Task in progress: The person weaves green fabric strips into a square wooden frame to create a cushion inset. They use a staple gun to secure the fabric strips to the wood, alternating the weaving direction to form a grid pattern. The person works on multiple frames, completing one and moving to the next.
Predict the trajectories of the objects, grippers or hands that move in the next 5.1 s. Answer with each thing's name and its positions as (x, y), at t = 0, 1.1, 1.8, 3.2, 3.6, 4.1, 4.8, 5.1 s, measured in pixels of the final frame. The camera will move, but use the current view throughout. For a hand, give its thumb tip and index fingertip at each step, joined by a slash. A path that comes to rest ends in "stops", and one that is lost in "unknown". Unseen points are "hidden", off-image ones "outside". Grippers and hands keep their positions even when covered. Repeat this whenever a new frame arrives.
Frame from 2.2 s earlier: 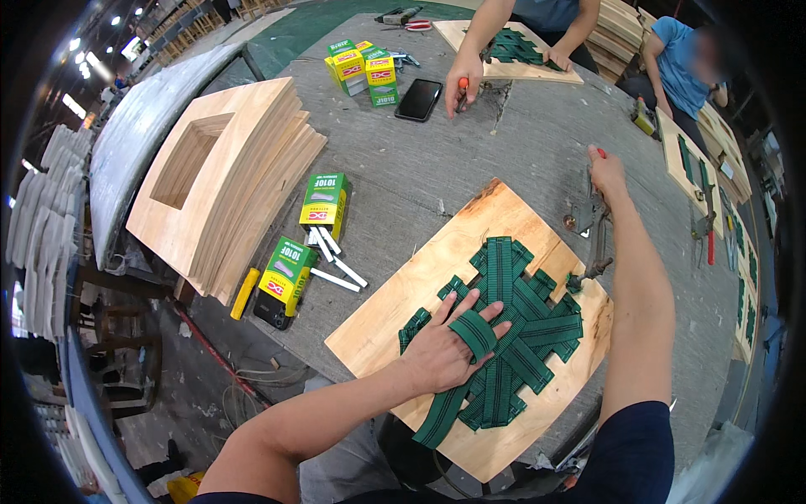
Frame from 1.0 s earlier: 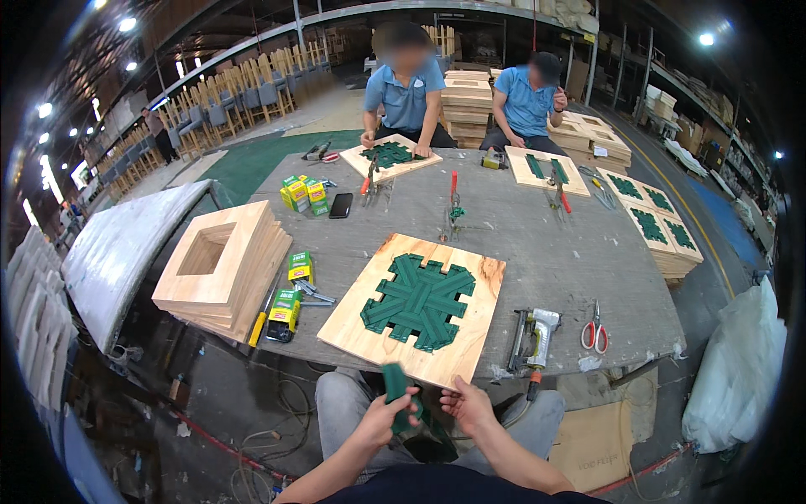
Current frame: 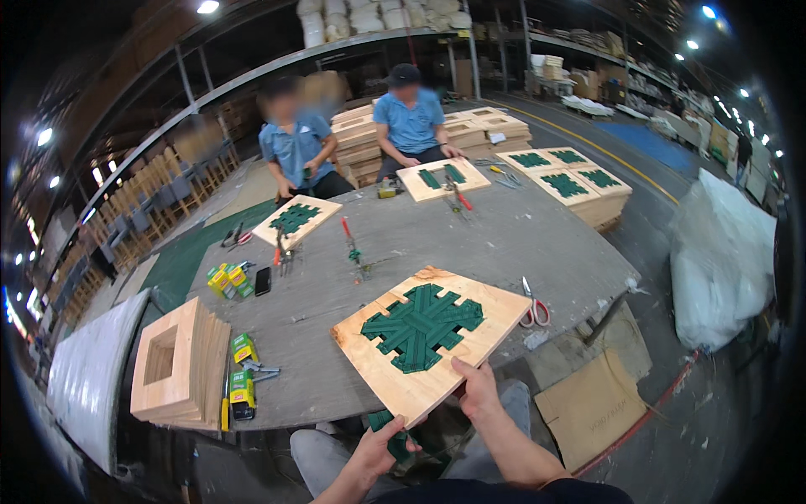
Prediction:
wooden frame with woven green webbing: (424, 330) (565, 254) (559, 254) (564, 247) stops
plywood frame with square opening: (160, 357) (160, 357) (160, 357) (160, 357) (149, 360) (159, 371) (162, 365) (234, 360)
long green webbing strap: (395, 437) (413, 430) (402, 437) (365, 417) (373, 384) (382, 394) (371, 424) (379, 438)
left hand: (395, 420)/(407, 413) (429, 423)/(432, 419) (420, 432)/(423, 427) (365, 417)/(354, 385) (191, 365)/(163, 360) (210, 392)/(186, 379) (141, 457)/(143, 421) (195, 473)/(211, 428)
right hand: (452, 360)/(457, 345) (589, 278)/(590, 277) (559, 313)/(573, 296) (372, 431)/(367, 425) (364, 383)/(365, 385) (368, 379)/(369, 381) (357, 411)/(350, 409) (372, 389)/(355, 396)

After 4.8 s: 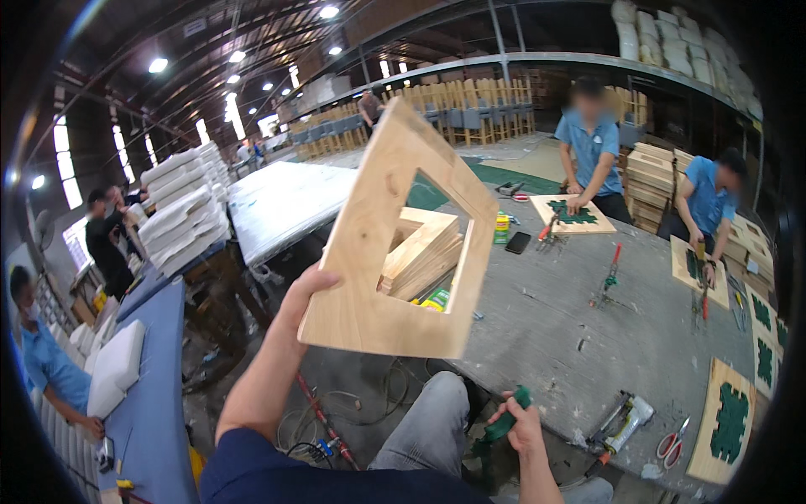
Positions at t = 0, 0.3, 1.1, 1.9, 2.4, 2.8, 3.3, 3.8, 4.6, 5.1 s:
plywood frame with square opening: (423, 239) (482, 284) (539, 364) (549, 368) (563, 370) (568, 375) (572, 377) (566, 367) (569, 366) (568, 375)
long green webbing strap: (506, 417) (503, 431) (526, 472) (617, 472) (596, 476) (594, 473) (589, 465) (495, 388) (481, 421) (475, 424)
pneumatic staple gun: (623, 425) (623, 425) (623, 425) (660, 432) (654, 427) stops
red-handled toggle clamp: (608, 280) (608, 280) (608, 280) (608, 280) (608, 280) (608, 280) (608, 280) (608, 280) (609, 301) (604, 312)
left hand: (337, 280)/(361, 260) (366, 327)/(412, 311) (469, 369)/(473, 360) (486, 370)/(475, 351) (477, 422)/(481, 374) (478, 424)/(484, 375) (491, 424)/(495, 386) (499, 392)/(510, 379) (473, 430)/(503, 423) (469, 435)/(497, 428)
right hand: (511, 398)/(506, 393) (543, 394)/(525, 387) (539, 452)/(535, 453) (657, 440)/(672, 438) (601, 465)/(605, 470) (592, 461)/(602, 467) (592, 453)/(593, 450) (566, 380)/(575, 366) (606, 243)/(617, 242) (593, 263)/(604, 270)

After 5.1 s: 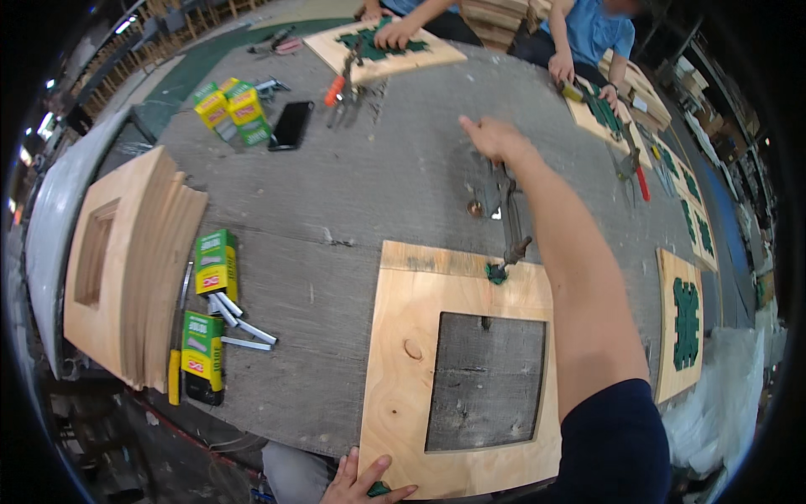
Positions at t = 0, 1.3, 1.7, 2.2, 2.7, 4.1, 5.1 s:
plywood frame with square opening: (487, 382) (505, 384) stops
long green webbing strap: (379, 489) (401, 481) outside outside outside outside outside
red-handled toggle clamp: (504, 202) (507, 185) stops
left hand: (381, 499)/(412, 488) (394, 487)/(419, 473) outside outside outside (408, 465)/(376, 435) (478, 491)/(477, 486)
right hand: (463, 117)/(483, 122) (549, 444)/(562, 424) outside outside/(474, 497) outside outside (496, 496)/(501, 491)

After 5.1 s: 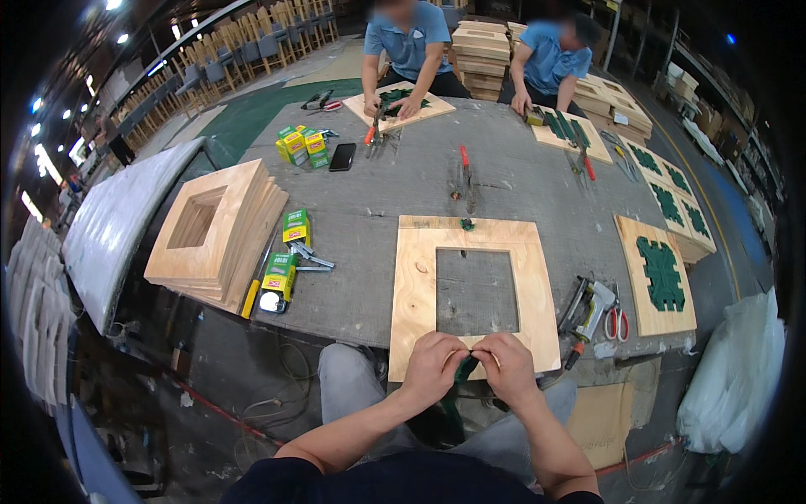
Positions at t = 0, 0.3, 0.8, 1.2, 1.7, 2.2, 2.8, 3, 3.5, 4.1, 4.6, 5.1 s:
long green webbing strap: (462, 372) (465, 332) (453, 313) (451, 314) (450, 313) (453, 314) stops
pneumatic staple gun: (589, 310) (589, 310) (589, 310) (589, 310) (589, 310) (590, 309) (582, 304) (502, 275) (470, 249) stops
left hand: (463, 352)/(462, 346) (450, 310)/(444, 289) (442, 310)/(436, 287) (449, 269)/(445, 246) (446, 266)/(440, 243) (456, 267)/(451, 242) (456, 268)/(451, 243) (455, 268)/(451, 243) (457, 269)/(451, 243) (451, 276)/(450, 264) stops
right hand: (477, 352)/(479, 347) (469, 271)/(470, 271) (449, 240)/(452, 241) (450, 239)/(454, 238) (517, 244)/(517, 243) (587, 314)/(598, 320) (592, 288)/(585, 291) (496, 258)/(498, 257) (455, 233)/(462, 238) (452, 235)/(459, 239) stops

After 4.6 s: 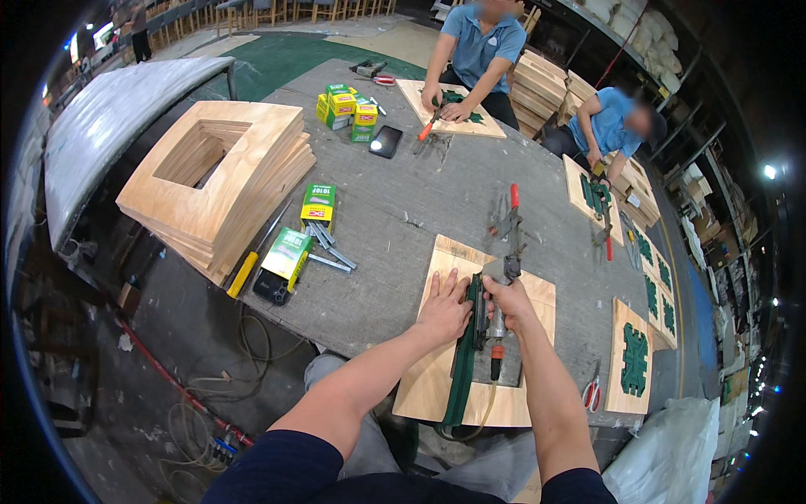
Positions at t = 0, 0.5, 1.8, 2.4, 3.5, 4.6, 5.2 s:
long green webbing strap: (463, 357) (464, 355) (459, 357) (458, 365) (462, 373) (463, 368) (449, 351)
pneumatic staple gun: (497, 296) (499, 297) (557, 348) (560, 360) stops
left hand: (469, 313)/(467, 302) (468, 313)/(467, 301) (426, 437)/(420, 419) (447, 425)/(439, 428) (431, 412)/(470, 384) (431, 445)/(453, 436) (446, 418)/(428, 416)
right hand: (481, 276)/(484, 282) (484, 278)/(488, 284) (562, 318)/(550, 325) (498, 393)/(489, 393) (445, 413)/(432, 424) (432, 417)/(420, 428) (422, 419)/(412, 425)

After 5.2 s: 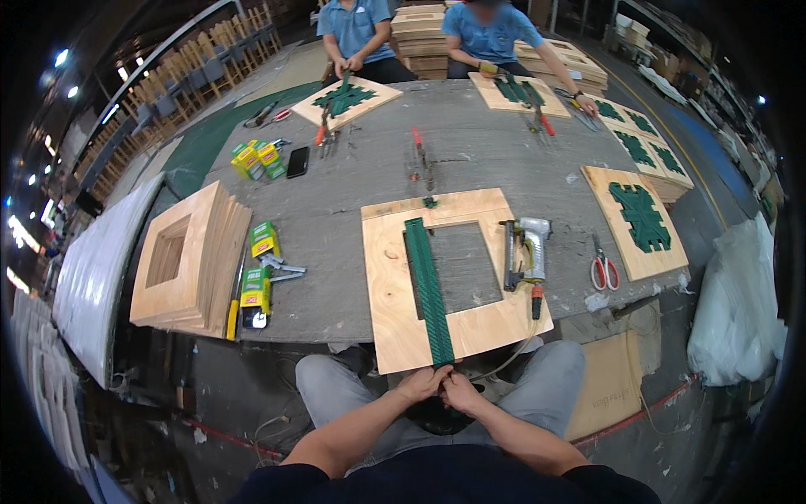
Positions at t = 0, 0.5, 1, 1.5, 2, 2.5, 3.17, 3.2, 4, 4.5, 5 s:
long green webbing strap: (432, 301) (436, 301) (433, 298) (439, 296) (439, 296) (439, 287) (436, 315) (435, 317) (432, 299) (432, 298) (435, 312)
pneumatic staple gun: (526, 252) (526, 252) (545, 263) (472, 349) (471, 353) (455, 358) (497, 355) (497, 353) (471, 348) (462, 348) (503, 342)
left hand: (454, 365)/(446, 371) (448, 358)/(447, 337) (445, 353)/(445, 333) (449, 348)/(451, 328) (431, 337)/(446, 323) (450, 348)/(450, 331) (446, 369)/(454, 376) (442, 356)/(452, 364) (434, 284)/(442, 294) (434, 283)/(443, 294) (451, 359)/(444, 363)
right hand: (440, 376)/(436, 385) (545, 260)/(549, 261) (539, 254)/(544, 254) (455, 345)/(461, 345) (452, 352)/(459, 351) (436, 355)/(443, 355) (485, 342)/(490, 339) (482, 341)/(487, 339) (445, 341)/(454, 339) (440, 340)/(451, 341) (499, 316)/(498, 318)

